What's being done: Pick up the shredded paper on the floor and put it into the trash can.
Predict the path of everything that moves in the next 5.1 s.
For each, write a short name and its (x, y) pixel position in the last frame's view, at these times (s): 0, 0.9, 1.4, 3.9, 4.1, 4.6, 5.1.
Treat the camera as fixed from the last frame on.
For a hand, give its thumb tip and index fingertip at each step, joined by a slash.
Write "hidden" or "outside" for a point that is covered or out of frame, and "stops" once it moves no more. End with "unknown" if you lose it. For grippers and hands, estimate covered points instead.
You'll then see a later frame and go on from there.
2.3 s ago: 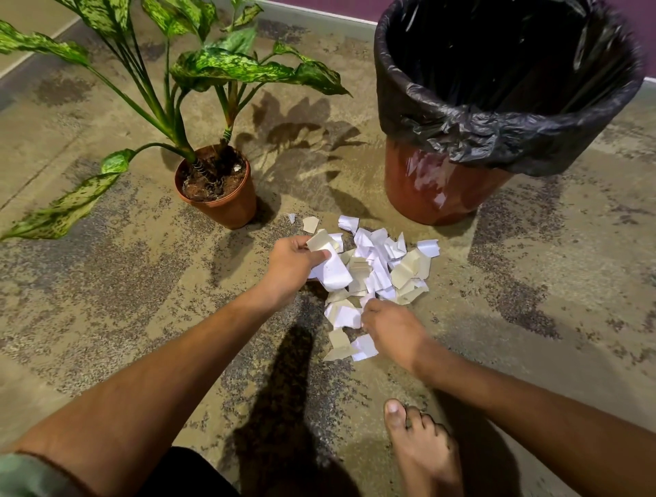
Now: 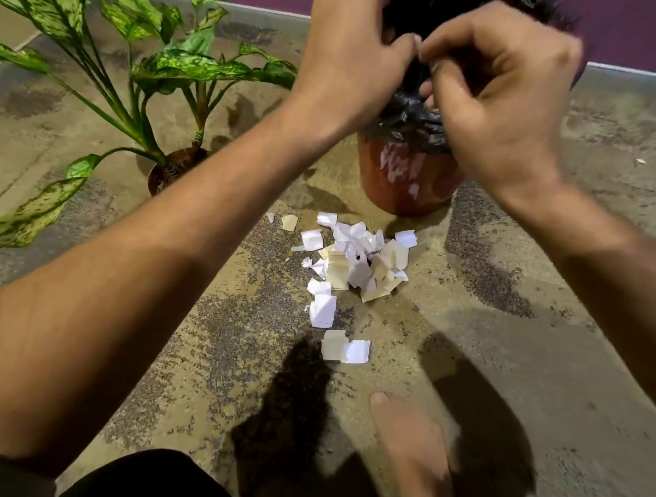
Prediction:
shredded paper pieces: (357, 264) (357, 264) (348, 257) (368, 277) stops
left hand: (417, 22)/outside (278, 254)/(261, 216) (290, 265)/(291, 216) (379, 158)/(381, 128) (352, 256)/(357, 235) (332, 321)/(350, 286) (313, 306)/(321, 295)
right hand: (378, 364)/(375, 361) (316, 265)/(312, 207) (308, 270)/(290, 244) (373, 411)/(384, 417) (373, 293)/(381, 305) (354, 357)/(321, 338) (357, 349)/(353, 343)

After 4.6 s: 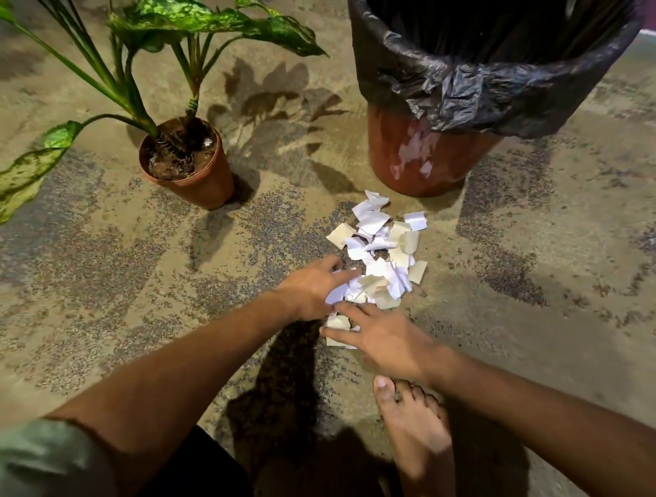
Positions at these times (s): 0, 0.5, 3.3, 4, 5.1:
shredded paper pieces: (375, 261) (374, 263) (377, 264) (377, 245) (430, 53)
left hand: (336, 306)/(355, 269) (316, 290)/(324, 279) (298, 281)/(313, 272) (308, 297)/(327, 274) (341, 202)/(343, 203)
right hand: (359, 343)/(324, 323) (362, 335)/(357, 328) (373, 252)/(334, 248) (364, 274)/(338, 270) (416, 186)/(411, 196)

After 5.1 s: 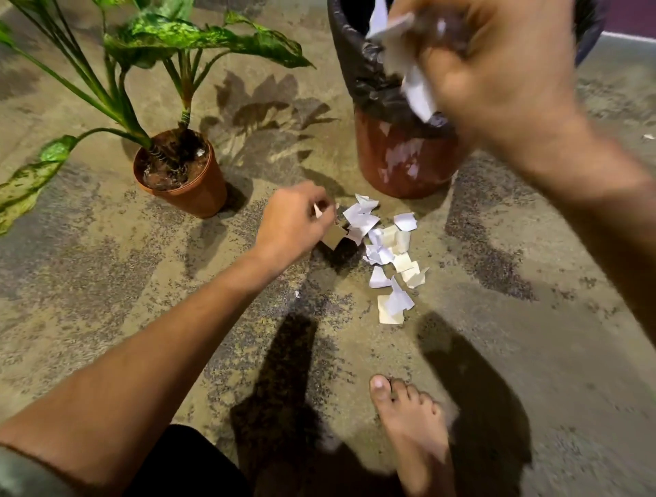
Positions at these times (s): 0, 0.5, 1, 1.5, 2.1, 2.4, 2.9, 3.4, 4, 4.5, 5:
shredded paper pieces: (405, 61) (451, 28) (378, 260) (378, 260) (380, 257) (381, 265) (389, 259) (395, 110) (452, 41) (390, 276) hidden
right hand: (398, 186)/(395, 196) (380, 383)/(382, 375) (370, 397)/(376, 385) (357, 246)/(346, 215) (328, 241)/(334, 204) (340, 243)/(336, 233) (377, 237)/(367, 226) (358, 233)/(346, 223) (379, 376)/(385, 379) unknown

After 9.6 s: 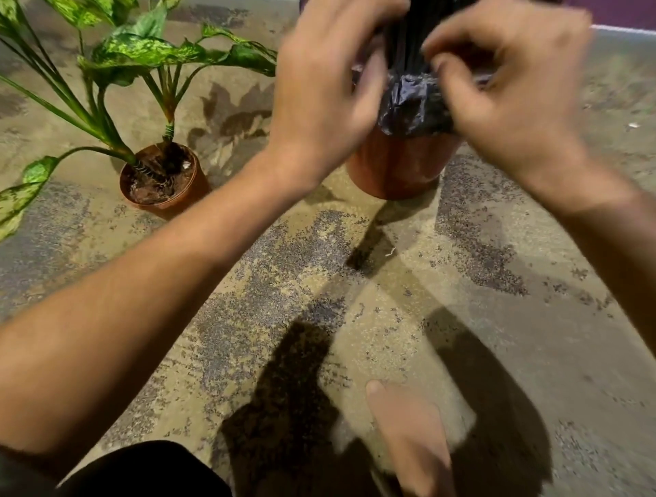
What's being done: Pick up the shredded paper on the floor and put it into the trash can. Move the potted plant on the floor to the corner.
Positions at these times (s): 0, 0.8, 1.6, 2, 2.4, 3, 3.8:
potted leafy plant: (163, 177) (163, 177) (163, 177) (163, 177) (166, 180) (101, 155) hidden
left hand: (366, 47)/(365, 16) (267, 261)/(277, 235) (176, 225)/(173, 219) (107, 211)/(127, 210) (98, 186)/(132, 190) (20, 160)/(38, 153) unknown
right hand: (381, 376)/(376, 361) (386, 250)/(381, 244) (331, 346)/(330, 340) (191, 162)/(200, 180) (180, 118)/(189, 148) (109, 54)/(109, 115) unknown

